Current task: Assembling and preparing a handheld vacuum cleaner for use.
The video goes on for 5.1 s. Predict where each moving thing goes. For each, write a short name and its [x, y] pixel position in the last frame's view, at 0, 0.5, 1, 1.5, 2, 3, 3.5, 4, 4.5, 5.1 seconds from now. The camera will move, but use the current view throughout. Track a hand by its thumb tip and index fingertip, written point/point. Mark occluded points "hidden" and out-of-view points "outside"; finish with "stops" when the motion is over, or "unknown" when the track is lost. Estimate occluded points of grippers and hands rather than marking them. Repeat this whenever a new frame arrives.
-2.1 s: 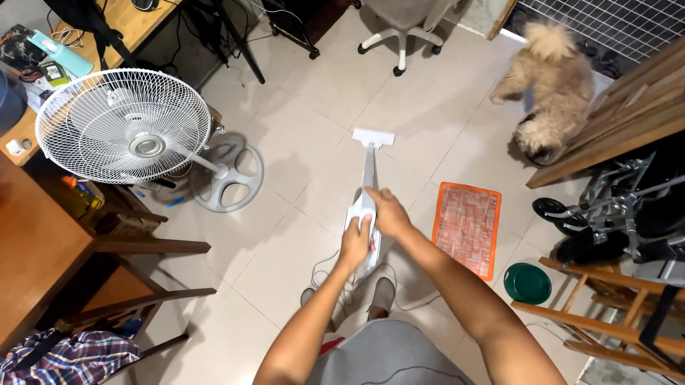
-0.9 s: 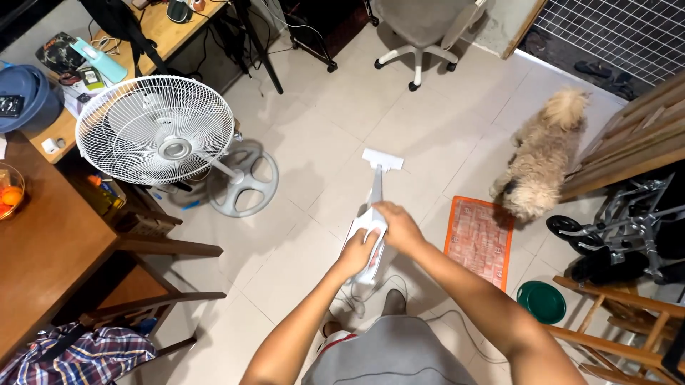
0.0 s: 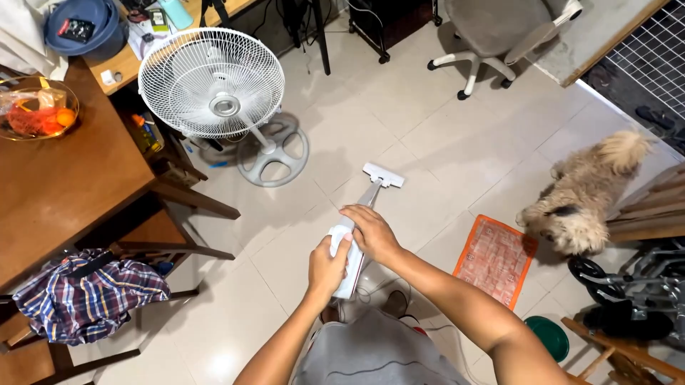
white corded stick vacuum cleaner: [349, 242] [348, 228] [329, 235] [358, 215] [373, 184] [331, 171] [338, 163] [392, 118] [412, 97] [362, 141]
left hand: [349, 236]/[345, 252] [351, 227]/[348, 241] [340, 246]/[330, 246] [371, 224]/[358, 224] [253, 189]/[233, 182] [338, 180]/[331, 180] [337, 161]/[335, 182] [395, 115]/[387, 133] [417, 92]/[408, 110] [366, 137]/[361, 155]
right hand: [358, 231]/[343, 212] [354, 228]/[345, 208] [339, 242]/[326, 220] [367, 218]/[356, 202] [378, 172]/[371, 161] [337, 176]/[328, 156] [339, 166]/[331, 148] [394, 122]/[390, 106] [417, 96]/[411, 83] [369, 147]/[360, 131]

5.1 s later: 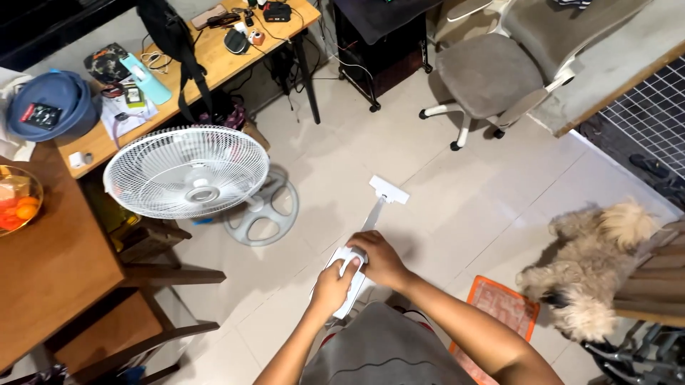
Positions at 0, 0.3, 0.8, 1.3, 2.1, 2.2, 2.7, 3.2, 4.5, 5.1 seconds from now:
white corded stick vacuum cleaner: [352, 258] [332, 277] [337, 279] [364, 264] [351, 279] [352, 267] [383, 243] [374, 266] [376, 265] [382, 251]
left hand: [357, 259]/[352, 272] [333, 280]/[326, 299] [342, 279]/[340, 293] [368, 264]/[366, 277] [359, 291]/[347, 292] [361, 275]/[350, 277] [392, 249]/[383, 263] [375, 268]/[374, 278] [376, 263]/[379, 262] [378, 246]/[380, 255]
right hand: [360, 261]/[350, 246] [336, 281]/[326, 266] [352, 286]/[335, 264] [377, 269]/[360, 251] [363, 294]/[356, 269] [364, 282]/[360, 259] [396, 257]/[391, 229] [383, 277]/[370, 248] [377, 280]/[365, 261] [378, 251]/[372, 234]

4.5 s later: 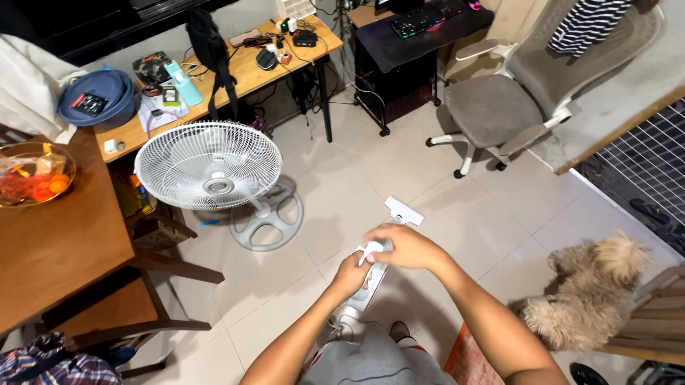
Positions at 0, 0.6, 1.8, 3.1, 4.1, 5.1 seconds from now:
white corded stick vacuum cleaner: [372, 256] [379, 246] [318, 330] [324, 290] [329, 299] [328, 301]
left hand: [373, 257]/[375, 258] [376, 242]/[377, 253] [308, 331]/[316, 348] [320, 287]/[327, 299] [329, 297]/[332, 314] [331, 300]/[335, 318]
right hand: [371, 264]/[363, 247] [375, 242]/[371, 228] [324, 329]/[298, 312] [332, 281]/[315, 271] [340, 292]/[323, 281] [339, 298]/[323, 286]

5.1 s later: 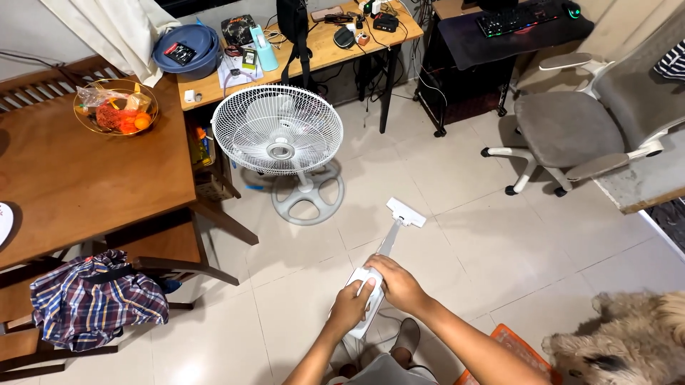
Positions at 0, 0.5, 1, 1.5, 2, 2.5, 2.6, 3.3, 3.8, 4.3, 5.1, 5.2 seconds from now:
white corded stick vacuum cleaner: [368, 280] [369, 277] [373, 277] [380, 269] [399, 263] [425, 233] [426, 221] [397, 167] [384, 143] [446, 121] [482, 104] [482, 105]
left hand: [372, 280]/[371, 298] [369, 273]/[369, 292] [377, 275]/[377, 293] [382, 269]/[383, 283] [404, 263]/[406, 278] [430, 228]/[427, 244] [432, 217]/[428, 235] [401, 161]/[395, 178] [392, 141]/[380, 153] [449, 118]/[438, 138] [489, 100]/[476, 118] [488, 99]/[477, 118]
right hand: [380, 279]/[367, 265] [383, 277]/[367, 261] [386, 276]/[373, 262] [390, 270]/[379, 254] [405, 263]/[399, 249] [430, 230]/[424, 217] [431, 219]/[424, 207] [403, 168]/[400, 153] [392, 151]/[392, 133] [450, 123]/[444, 110] [487, 108]/[481, 93] [485, 107]/[480, 94]

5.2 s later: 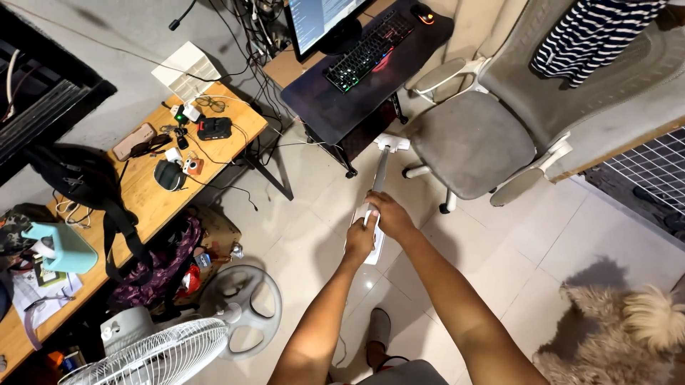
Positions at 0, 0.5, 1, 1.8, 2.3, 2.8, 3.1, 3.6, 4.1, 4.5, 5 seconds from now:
white corded stick vacuum cleaner: [372, 215] [342, 265] [265, 331] [259, 332] [277, 328] [296, 258] [318, 242] [365, 309] [387, 306] [377, 240] [356, 224]
left hand: [376, 212]/[374, 232] [338, 264]/[343, 283] [259, 330]/[264, 347] [252, 329]/[269, 342] [272, 331]/[288, 342] [290, 257]/[304, 266] [311, 243]/[323, 244] [334, 320]/[331, 312] [357, 337]/[353, 322] [383, 291]/[375, 280] [373, 270]/[365, 265]
right hand: [378, 214]/[365, 201] [345, 267]/[333, 253] [275, 328]/[258, 317] [259, 330]/[243, 321] [277, 328]/[259, 314] [295, 259]/[290, 236] [326, 229]/[315, 238] [363, 331]/[370, 315] [393, 336]/[397, 312] [381, 257]/[388, 242] [358, 236]/[364, 229]

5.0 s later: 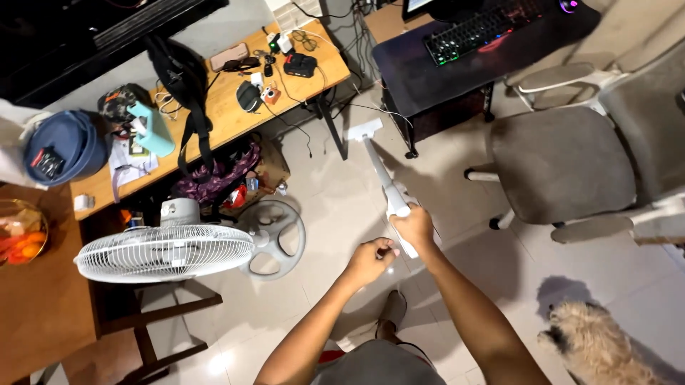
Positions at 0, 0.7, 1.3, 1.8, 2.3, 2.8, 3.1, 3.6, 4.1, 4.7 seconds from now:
white corded stick vacuum cleaner: [397, 204] [395, 202] [367, 277] outside outside outside outside outside outside outside
left hand: [396, 252]/[391, 245] [402, 270]/[379, 248] [342, 331]/[333, 332] outside/[247, 384] [259, 384]/[250, 378] outside outside outside outside outside
right hand: [395, 216]/[403, 211] [392, 209]/[396, 210] [378, 251]/[377, 256] outside outside [314, 379]/outside outside outside outside outside

